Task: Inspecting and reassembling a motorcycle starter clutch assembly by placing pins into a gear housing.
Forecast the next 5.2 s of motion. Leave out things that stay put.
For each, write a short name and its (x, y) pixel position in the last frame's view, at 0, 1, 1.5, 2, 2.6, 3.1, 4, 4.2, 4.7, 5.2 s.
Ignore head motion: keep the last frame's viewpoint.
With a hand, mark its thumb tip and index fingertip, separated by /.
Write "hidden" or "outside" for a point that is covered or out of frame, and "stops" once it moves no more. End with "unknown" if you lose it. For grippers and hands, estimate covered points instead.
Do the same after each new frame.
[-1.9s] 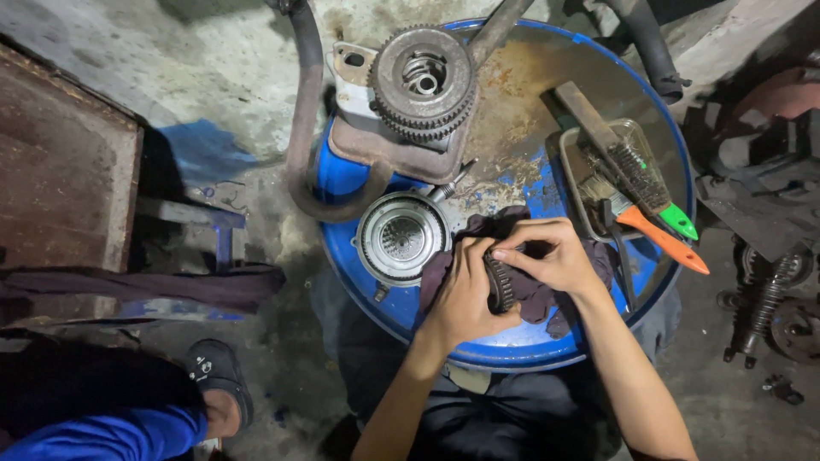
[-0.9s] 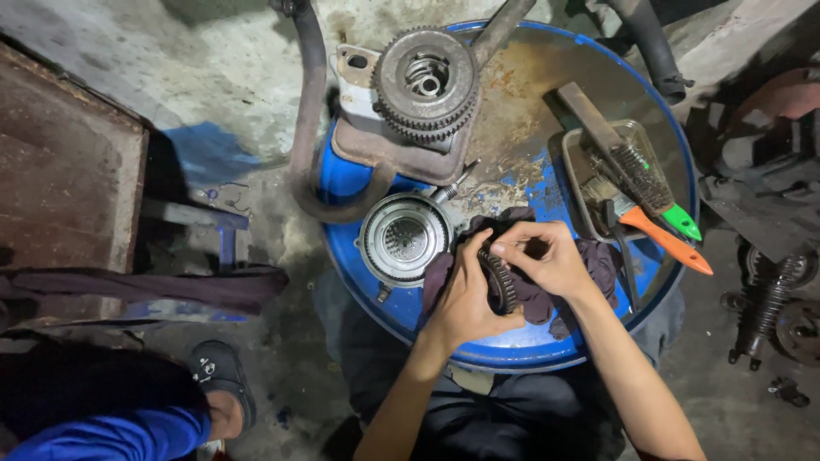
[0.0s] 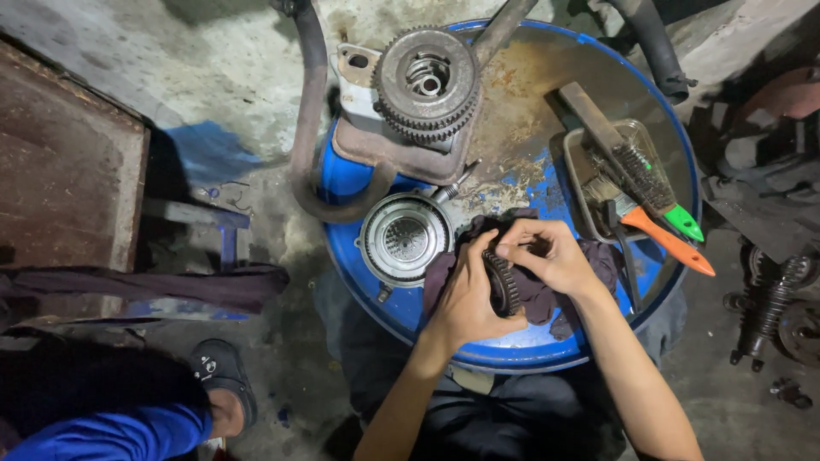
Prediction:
toothed steel ring gear: (501, 283) (502, 284) (497, 283) (474, 282) (467, 285) (513, 242) (456, 65) (447, 71) stops
left hand: (523, 312)/(497, 228) (521, 312)/(498, 228) (518, 308)/(491, 227) (502, 308)/(483, 229) (439, 281)/(500, 213) (536, 261)/(513, 160) (482, 96)/(461, 17) (503, 108)/(468, 12) (441, 253)/(418, 219) (432, 206)/(422, 253)
right hand: (500, 250)/(498, 251) (495, 254)/(496, 253) (502, 239)/(500, 233) (528, 211)/(521, 210) (514, 237)/(511, 237) (531, 247)/(525, 235) (515, 232)/(504, 230) (514, 232)/(504, 230) (498, 242)/(503, 232) (497, 239)/(503, 235)

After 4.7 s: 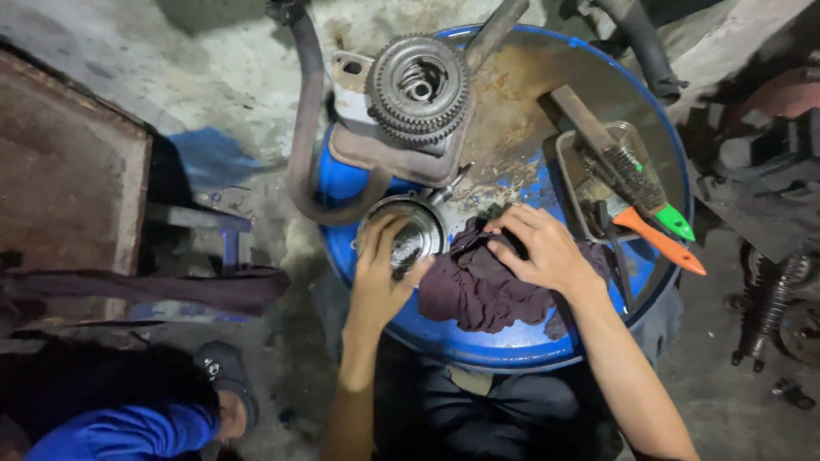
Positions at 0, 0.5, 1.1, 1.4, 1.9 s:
steel gear with splined shaft: (405, 241) (398, 244) (400, 238) (453, 270) (472, 273)
left hand: (431, 256)/(409, 222) (422, 210)/(412, 255) (363, 205)/(361, 255) (393, 218)/(387, 263) (421, 226)/(414, 262)
right hand: (488, 244)/(494, 234) (487, 241)/(492, 237) (480, 265)/(482, 228) (499, 236)/(493, 234) (503, 240)/(496, 232)

